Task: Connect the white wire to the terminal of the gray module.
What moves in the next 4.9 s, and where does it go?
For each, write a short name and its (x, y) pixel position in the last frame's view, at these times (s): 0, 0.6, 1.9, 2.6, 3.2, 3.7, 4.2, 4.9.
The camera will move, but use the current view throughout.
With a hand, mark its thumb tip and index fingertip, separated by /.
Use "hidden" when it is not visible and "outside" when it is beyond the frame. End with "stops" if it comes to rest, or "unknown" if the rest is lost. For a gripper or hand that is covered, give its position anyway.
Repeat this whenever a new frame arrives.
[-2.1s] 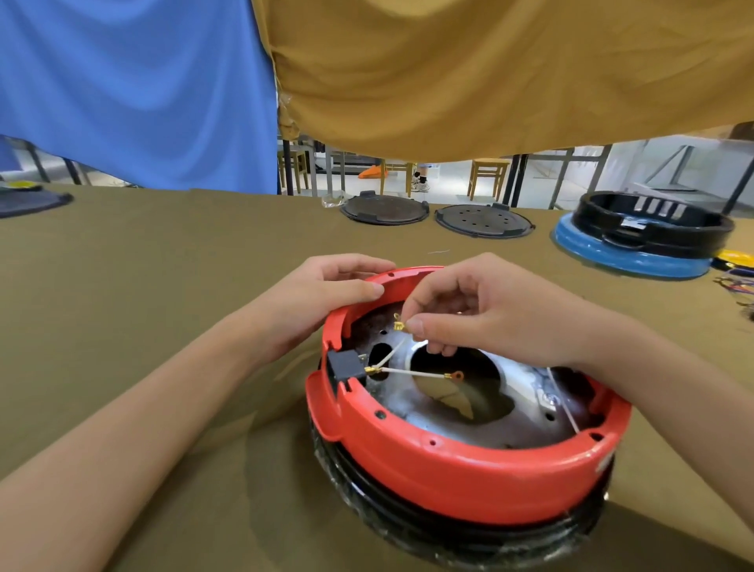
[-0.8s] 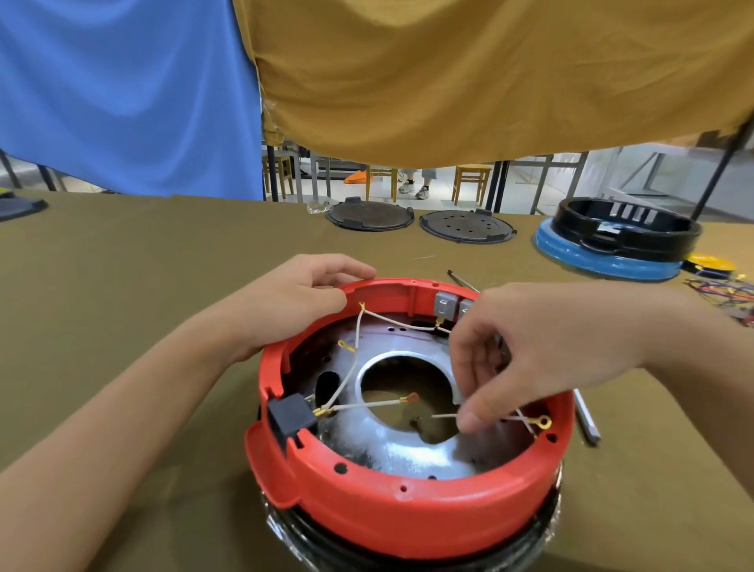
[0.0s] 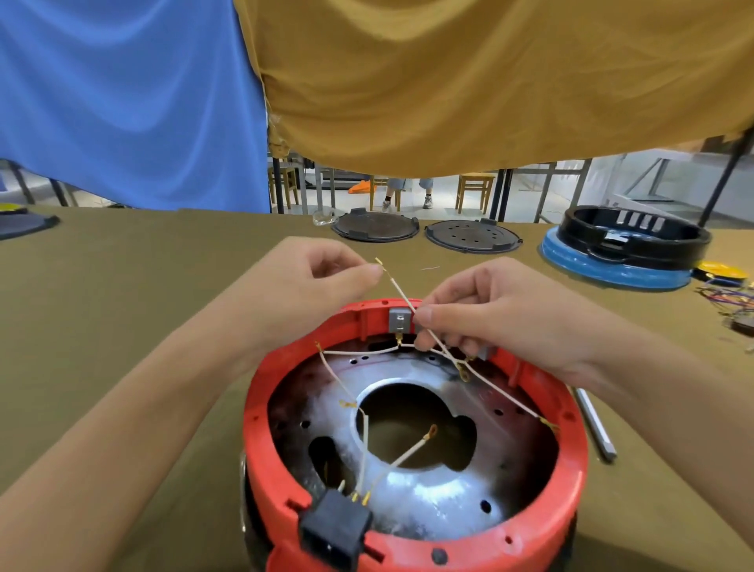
round red appliance housing: (412, 446) (412, 446) (414, 452) (430, 446) (446, 455) (448, 456) stops
white wire with brass terminals: (421, 318) (399, 339) (472, 357) (472, 382) (457, 395) (450, 390) (433, 402) (461, 382)
left hand: (385, 267)/(379, 282) (418, 292)/(412, 274) (363, 309)/(371, 307) (365, 307)/(377, 302) (377, 327)/(358, 321) (376, 325)/(357, 324) (373, 326)/(352, 324) (369, 325)/(373, 324)
right hand: (411, 318)/(412, 333) (394, 349)/(394, 354) (427, 298)/(424, 288) (427, 337)/(439, 308) (415, 342)/(429, 299) (416, 344)/(438, 300) (411, 345)/(435, 308) (428, 340)/(426, 312)

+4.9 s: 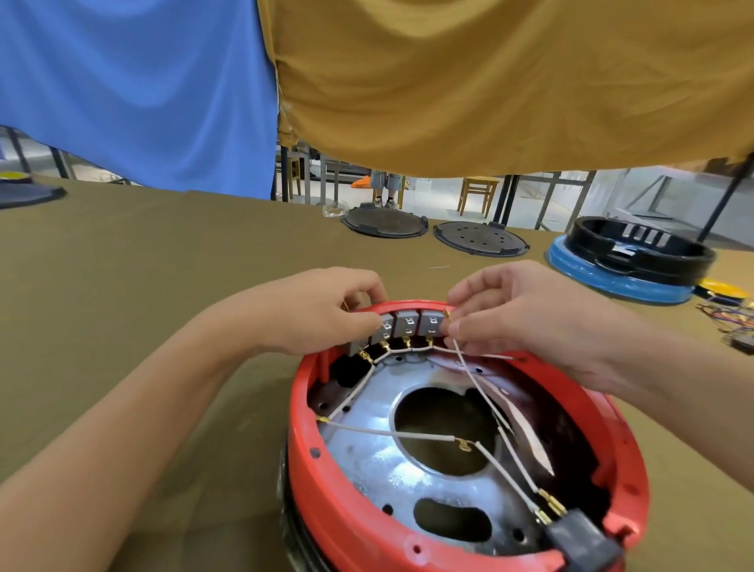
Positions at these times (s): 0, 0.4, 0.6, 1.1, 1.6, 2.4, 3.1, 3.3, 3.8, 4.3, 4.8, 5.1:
round red appliance housing: (465, 448) (446, 441) (421, 423) (440, 404) (472, 398) (486, 403) stops
white wire with brass terminals: (474, 380) (435, 306) (425, 335) (417, 334) (421, 331) (414, 332) (416, 361) (417, 364) (415, 363) (415, 360) (404, 363) (416, 359)
left hand: (388, 318)/(391, 317) (344, 344)/(365, 318) (375, 298)/(375, 280) (352, 298)/(366, 280) (366, 316)/(391, 289) (392, 301)/(409, 285) stops
right hand: (446, 336)/(445, 309) (434, 320)/(421, 306) (424, 339)/(412, 330) (415, 332)/(407, 334) (416, 326)/(411, 328) (415, 329)/(405, 330) (400, 343)/(398, 350) (400, 345)/(399, 355) (403, 341)/(401, 351) (404, 341)/(401, 351) (393, 350)/(389, 354) (408, 337)/(396, 334)

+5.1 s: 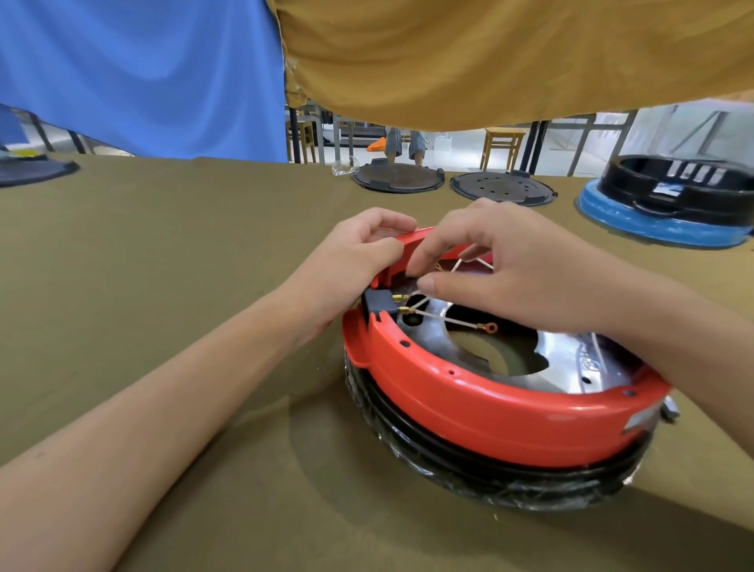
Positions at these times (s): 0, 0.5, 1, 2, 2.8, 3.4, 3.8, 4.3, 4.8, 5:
round red appliance housing: (504, 356) (503, 358) (472, 350) (434, 378) (454, 367) (455, 368) (456, 367) (461, 369) (468, 377) (475, 377)
white wire with brass terminals: (412, 294) (401, 297) (460, 341) stops
white wire with brass terminals: hidden hidden (660, 315) (660, 315) (667, 316) (603, 245) (573, 233) (573, 198) (513, 177) (475, 190)
left hand: (399, 249)/(419, 230) (399, 251)/(418, 230) (372, 253)/(402, 201) (366, 267)/(407, 229) (376, 271)/(417, 227) (376, 270)/(422, 235) (379, 269)/(422, 236) (383, 269)/(424, 237) (409, 238)/(423, 235) (428, 205)/(428, 209)
right hand: (415, 283)/(401, 280) (404, 293)/(403, 305) (534, 210)/(529, 204) (541, 201)/(525, 206) (615, 304)/(616, 305) (615, 251)/(612, 252) (590, 240)/(580, 242) (585, 223)/(574, 229) (532, 202)/(518, 211) (487, 218)/(475, 230)

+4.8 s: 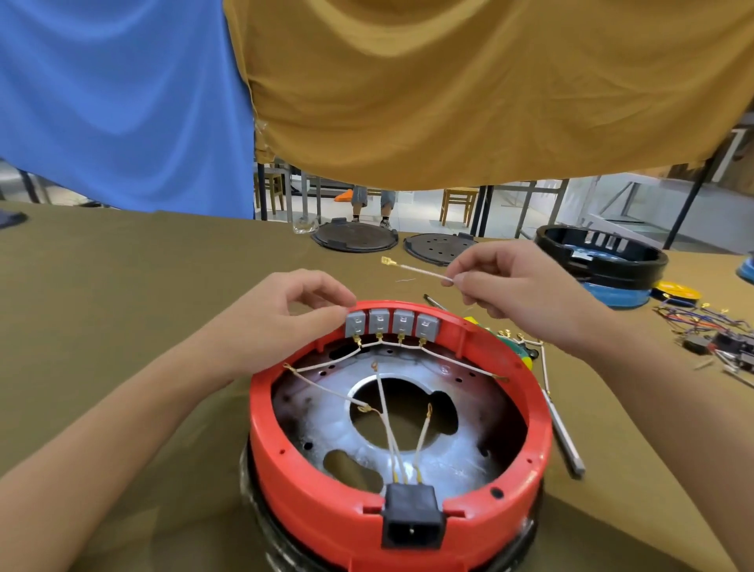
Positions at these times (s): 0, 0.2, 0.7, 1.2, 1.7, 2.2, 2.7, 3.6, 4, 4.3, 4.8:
round red appliance housing: (399, 443) (401, 445) (401, 445) (401, 445) (401, 445) (401, 445) (397, 449) (399, 468) (395, 471) stops
white wire with brass terminals: (424, 271) (382, 293) (357, 335) (375, 351) (374, 346) (408, 384) (459, 376) (408, 418) (397, 424) (394, 429) (351, 436)
left hand: (349, 311)/(361, 308) (360, 287)/(363, 287) (355, 285)/(365, 279) (361, 286)/(371, 285) (342, 267)/(347, 282) (372, 305)/(375, 318) (328, 322)/(352, 300) (343, 356)/(332, 350) (370, 359)/(354, 324) (381, 377)/(373, 359) (380, 377)/(376, 368)
right hand: (456, 279)/(444, 287) (415, 295)/(404, 306) (368, 340)/(373, 346) (372, 314)/(361, 331) (370, 296)/(361, 305) (365, 316)/(367, 307) (420, 318)/(420, 306) (392, 362)/(402, 340) (391, 368)/(397, 335) (389, 369)/(403, 325) (379, 384)/(375, 369)

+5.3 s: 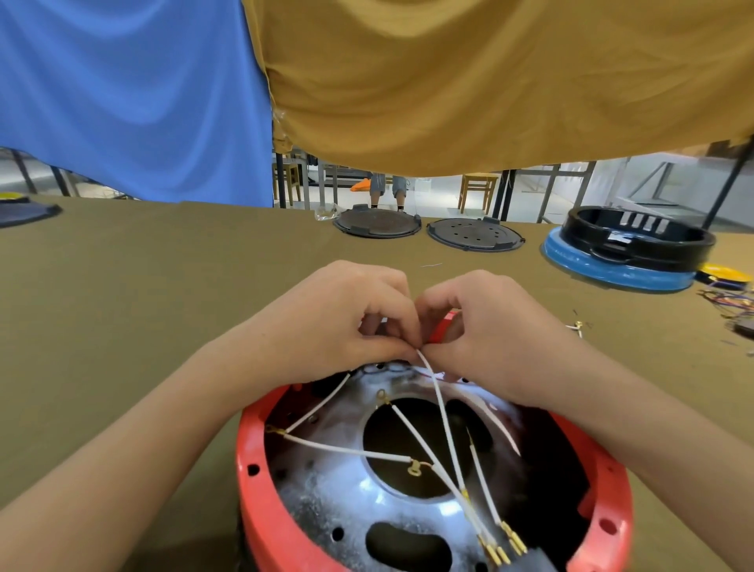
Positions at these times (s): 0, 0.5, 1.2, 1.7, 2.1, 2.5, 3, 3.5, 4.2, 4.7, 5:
round red appliance housing: (432, 456) (445, 453) (451, 451) (446, 453) (441, 453) (441, 453) (441, 453) (447, 453) (450, 451) stops
white wire with brass terminals: (444, 415) (474, 324) (486, 416) (399, 403) (379, 403) (333, 375) (348, 378) (484, 365) (467, 373) (440, 396) (426, 394)
left hand: (416, 354)/(416, 349) (381, 318)/(403, 298) (387, 318)/(403, 301) (389, 319)/(404, 306) (405, 324)/(408, 323) (426, 333)/(410, 364) (430, 322)/(416, 368) (385, 320)/(403, 303) (384, 316)/(403, 303) stops
right hand: (414, 351)/(411, 351) (438, 346)/(428, 349) (435, 351)/(433, 359) (426, 346)/(416, 348) (423, 334)/(411, 340) (425, 341)/(420, 325) (428, 339)/(422, 336) (432, 354)/(426, 353) (426, 342)/(432, 352) (415, 340)/(425, 349) (420, 340)/(432, 345)

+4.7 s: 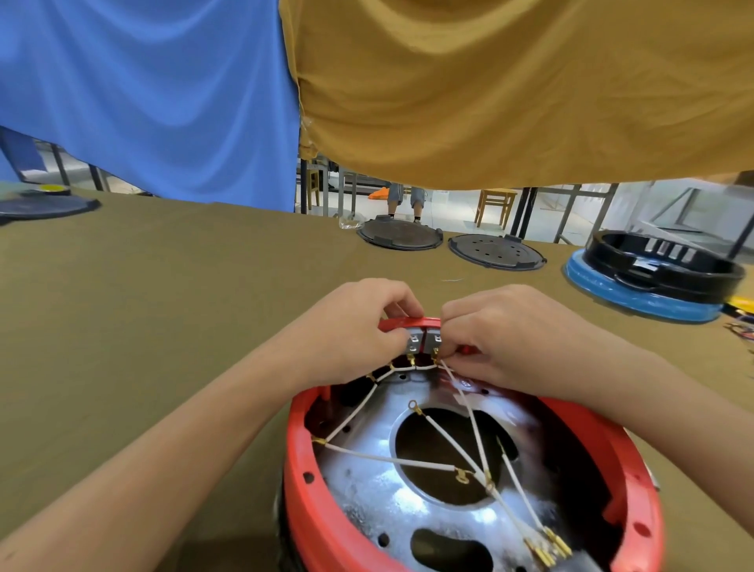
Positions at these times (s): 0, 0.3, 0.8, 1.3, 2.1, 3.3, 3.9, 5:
round red appliance housing: (471, 462) (472, 463) (470, 464) (469, 464) (464, 464) (430, 456) (424, 441) (465, 454)
white wire with brass terminals: (470, 413) (455, 410) (454, 414) (456, 406) (470, 398) stops
white wire with brass terminals: hidden hidden hidden hidden hidden (502, 323) (502, 323) (512, 280)
left hand: (409, 330)/(427, 321) (413, 330)/(426, 319) (413, 330)/(428, 320) (417, 331)/(427, 322) (423, 341)/(426, 324) (407, 332)/(417, 307) (393, 317)/(413, 302) (410, 325)/(436, 312)
right hand: (443, 355)/(452, 365) (447, 356)/(459, 362) (443, 371)/(431, 371) (454, 341)/(437, 334) (437, 346)/(430, 322) (529, 266)/(511, 280) (517, 332)/(535, 330) (523, 276)/(511, 272)

